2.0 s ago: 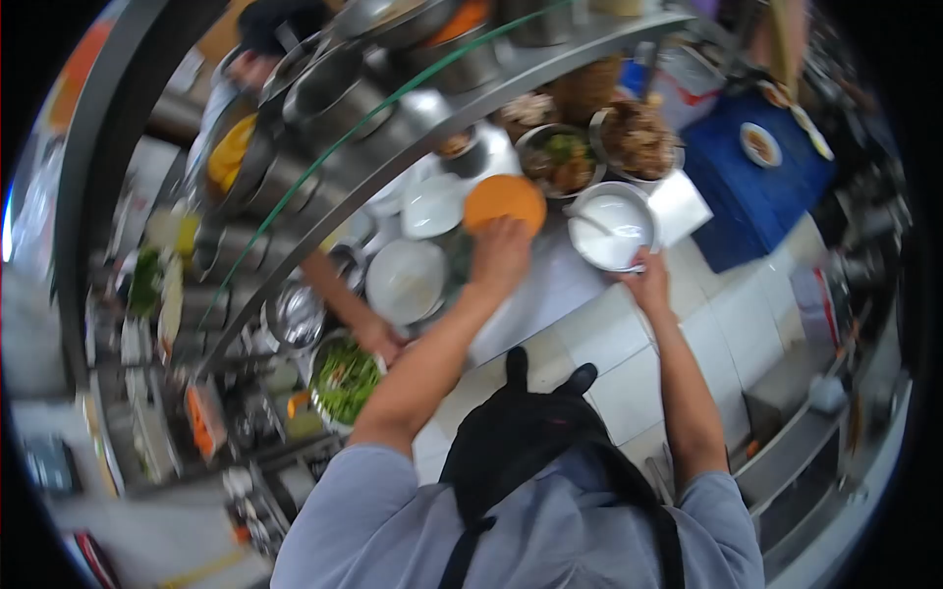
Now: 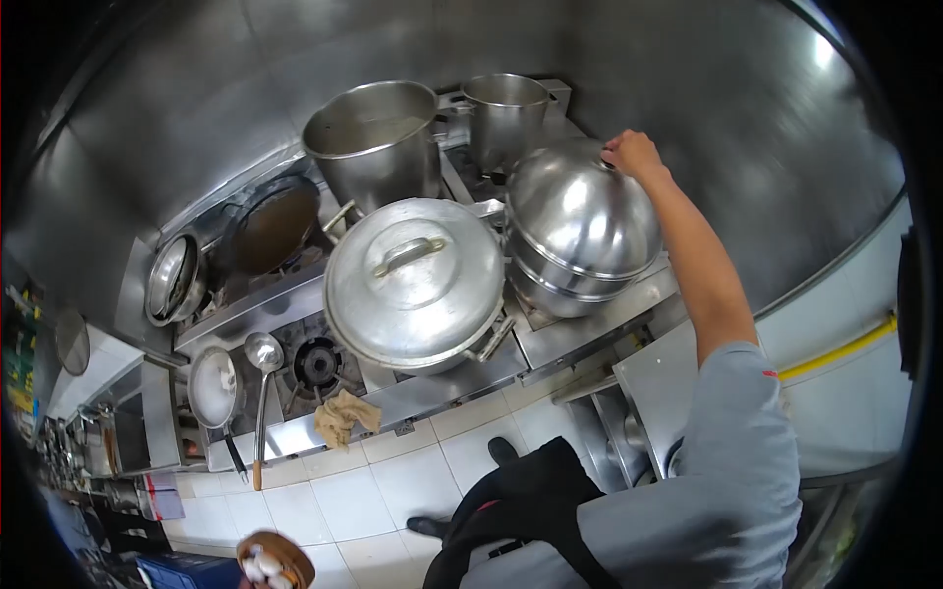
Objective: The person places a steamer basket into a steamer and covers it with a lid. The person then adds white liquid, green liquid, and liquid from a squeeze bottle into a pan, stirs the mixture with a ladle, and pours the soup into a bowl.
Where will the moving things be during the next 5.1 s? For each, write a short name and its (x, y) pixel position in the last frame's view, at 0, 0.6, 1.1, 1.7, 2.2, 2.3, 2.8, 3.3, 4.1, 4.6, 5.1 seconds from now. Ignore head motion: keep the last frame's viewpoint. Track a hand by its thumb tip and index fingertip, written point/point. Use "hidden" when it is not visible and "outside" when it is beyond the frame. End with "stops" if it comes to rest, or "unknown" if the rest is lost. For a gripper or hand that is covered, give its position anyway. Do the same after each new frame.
bamboo steamer basket with dumplings: hidden (514, 207) (553, 203) (576, 204) (573, 223) (563, 225) hidden hidden hidden hidden hidden
domed steel steamer lid: hidden (624, 166) (639, 157) (636, 153) (626, 164) (622, 171) (573, 207) hidden hidden (213, 481) (213, 481)

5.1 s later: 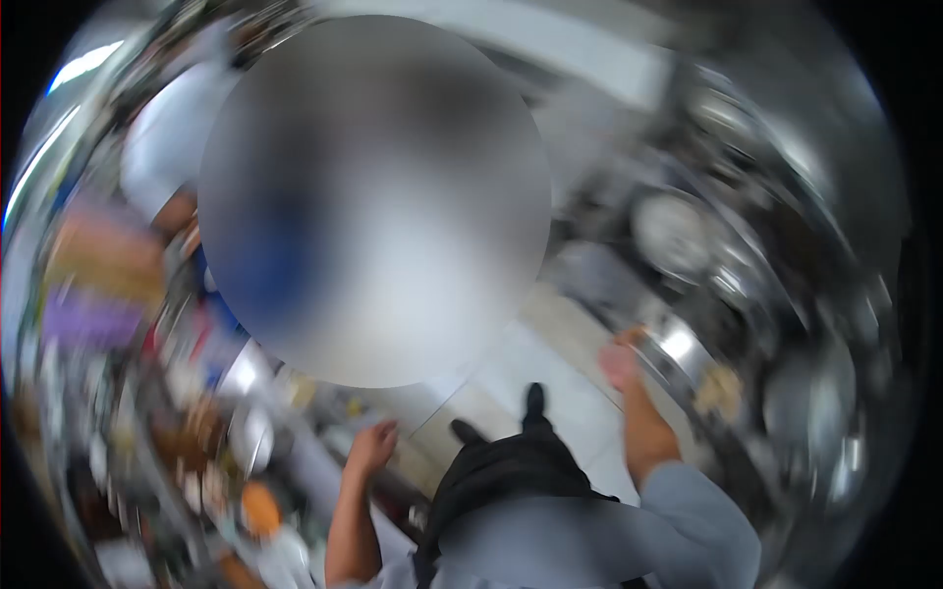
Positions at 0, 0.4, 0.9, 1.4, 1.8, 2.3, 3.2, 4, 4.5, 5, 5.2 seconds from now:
round metal container of white liquid: (255, 436) (255, 436) (256, 430) (260, 428) (260, 428) (259, 428) (487, 395) (769, 418) (765, 314) (746, 249) (748, 248)
metal fork: (254, 446) (254, 446) hidden hidden hidden hidden (538, 446) (762, 465) (767, 359) (749, 285) (759, 289)
steel ladle with wooden handle: (689, 295) (689, 295) (689, 295) (689, 295) (689, 295) (689, 295) (689, 295) (734, 309) (665, 256) (645, 250) (649, 241)
left hand: (393, 434)/(394, 423) (248, 460)/(248, 463) (239, 441)/(242, 444) (242, 454)/(244, 453) (238, 442)/(240, 440) (268, 433)/(264, 434) (425, 396)/(424, 391) (710, 370)/(708, 366) (657, 283)/(653, 272) (626, 280)/(625, 274) (624, 269)/(623, 266)
right hand: (624, 341)/(618, 348) (453, 413)/(452, 402) (268, 451)/(266, 431) (274, 451)/(274, 434) (271, 450)/(273, 432) (268, 448)/(258, 431) (513, 447)/(534, 436) (752, 441)/(764, 451) (748, 345)/(765, 354) (733, 280)/(754, 284) (734, 278)/(754, 287)

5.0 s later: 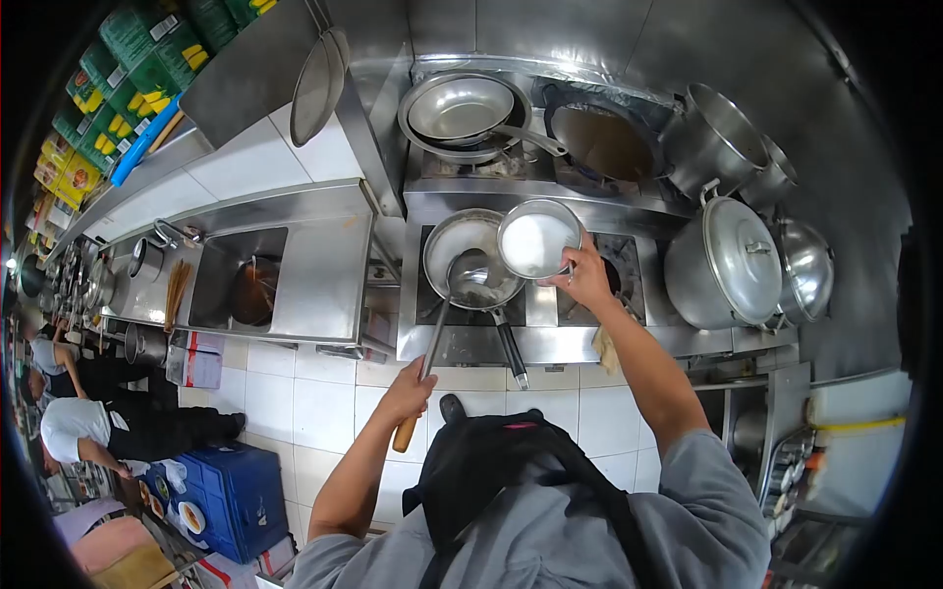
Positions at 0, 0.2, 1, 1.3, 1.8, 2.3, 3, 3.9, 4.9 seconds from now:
round metal container of white liquid: (541, 240) (540, 241) (675, 398) (704, 416) (714, 379) (642, 296) (535, 237) (521, 232) (530, 239)
metal fork: (566, 274) (578, 273) (680, 459) (705, 474) (723, 439) (669, 345) (549, 270) (541, 262) (561, 267)
steel ladle with wooden handle: (438, 336) (443, 309) (471, 301) (482, 298) (482, 298) (454, 302) (441, 323) (463, 305) (454, 315)
silver frying pan with metal handle: (461, 110) (461, 110) (470, 107) (570, 138) (613, 273) (607, 268) stops
left hand: (439, 379)/(438, 366) (438, 356)/(439, 347) (541, 118)/(542, 131) (581, 269)/(585, 293) (612, 369)/(610, 382) (441, 336)/(438, 342) (447, 360)/(445, 357) (458, 344)/(458, 345) (429, 372)/(440, 381)
right hand: (546, 283)/(570, 269) (543, 286)/(571, 275) (648, 438)/(669, 443) (679, 452)/(694, 459) (692, 423)/(708, 427) (632, 342)/(662, 339) (537, 279)/(560, 267) (527, 272)/(543, 254) (536, 275)/(558, 267)

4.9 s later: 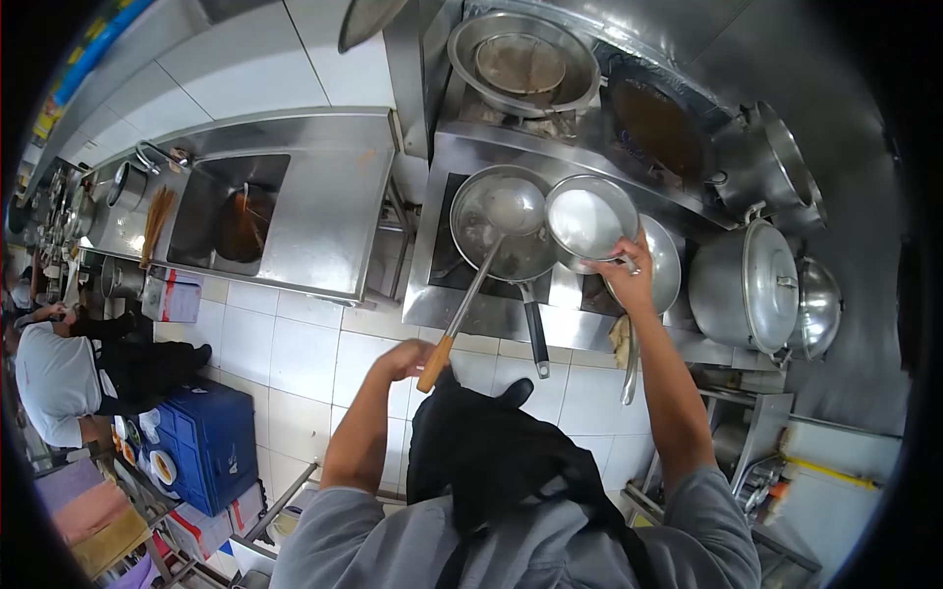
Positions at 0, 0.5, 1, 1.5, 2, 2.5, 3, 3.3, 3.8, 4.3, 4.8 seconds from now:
metal fork: (619, 261) (631, 272) (624, 276) (606, 254) stops
left hand: (439, 342)/(448, 352) (469, 336)/(467, 333) (451, 311)/(473, 328) (458, 326)/(453, 309) (474, 324)/(470, 320) (476, 320)/(471, 313) (486, 327)/(483, 326) (458, 331)/(459, 319) (459, 328)/(458, 324) (466, 326)/(464, 315) (476, 323)/(476, 314)

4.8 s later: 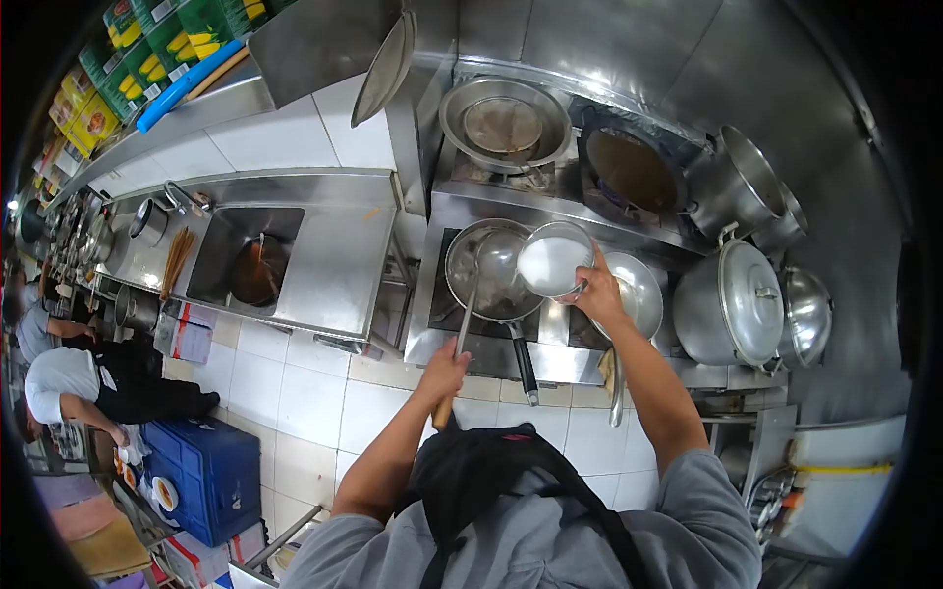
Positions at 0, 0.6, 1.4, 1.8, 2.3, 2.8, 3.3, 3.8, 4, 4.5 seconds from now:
round metal container of white liquid: (557, 259) (560, 260) (561, 263) (559, 261) (559, 262) (561, 264) (571, 274) (592, 312) (594, 327) (596, 339)
metal fork: (578, 290) (579, 292) (580, 294) (578, 292) (580, 293) (582, 295) (598, 303) (621, 356) (623, 369) (624, 386)
left hand: (468, 354)/(468, 347) (471, 358)/(473, 354) (470, 355)/(469, 352) (464, 355)/(462, 350) (470, 356)/(468, 350) (473, 360)/(474, 355) (472, 366)/(473, 362) (467, 368)/(468, 360) (449, 363)/(448, 350) (453, 351)/(452, 338)
right hand: (564, 300)/(580, 286) (563, 300)/(583, 286) (567, 303)/(580, 288) (564, 302)/(579, 288) (564, 303)/(584, 290) (567, 304)/(583, 289) (567, 308)/(594, 305) (584, 357)/(611, 353) (587, 370)/(613, 366) (584, 383)/(609, 377)

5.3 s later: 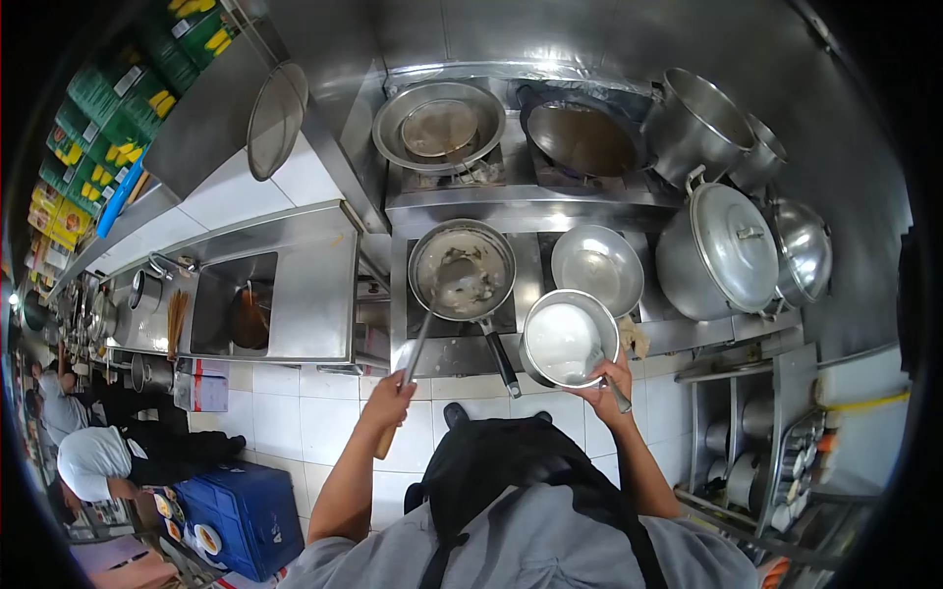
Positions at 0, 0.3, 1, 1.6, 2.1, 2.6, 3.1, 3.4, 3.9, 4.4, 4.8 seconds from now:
round metal container of white liquid: (569, 339) (571, 342) (573, 351) (577, 355) (571, 355) (580, 350) (579, 347) (583, 348) (579, 352) (584, 354) (593, 353)
metal fork: (611, 387) (615, 390) (617, 396) (617, 401) (614, 403) (620, 401) (620, 395) (622, 397) (620, 400) (624, 403) (630, 405)
steel ladle with wooden handle: (418, 346) (449, 330) (449, 307) (402, 343) (430, 326) (424, 328) (438, 320) (424, 332) (444, 326) (403, 303) (424, 349)
left hand: (414, 386)/(414, 381) (447, 370)/(443, 367) (443, 347)/(431, 325) (379, 390)/(377, 366) (428, 358)/(425, 348) (423, 362)/(427, 363) (437, 356)/(439, 361) (413, 381)/(408, 363) (427, 372)/(421, 346) (393, 340)/(386, 321) (421, 374)/(424, 377)
right hand: (566, 389)/(592, 378) (568, 392)/(594, 380) (570, 402)/(597, 388) (571, 407)/(598, 394) (566, 407)/(593, 394) (571, 404)/(596, 394) (572, 401)/(599, 390) (577, 401)/(603, 391) (574, 403)/(598, 394) (578, 405)/(602, 394) (584, 406)/(608, 396)

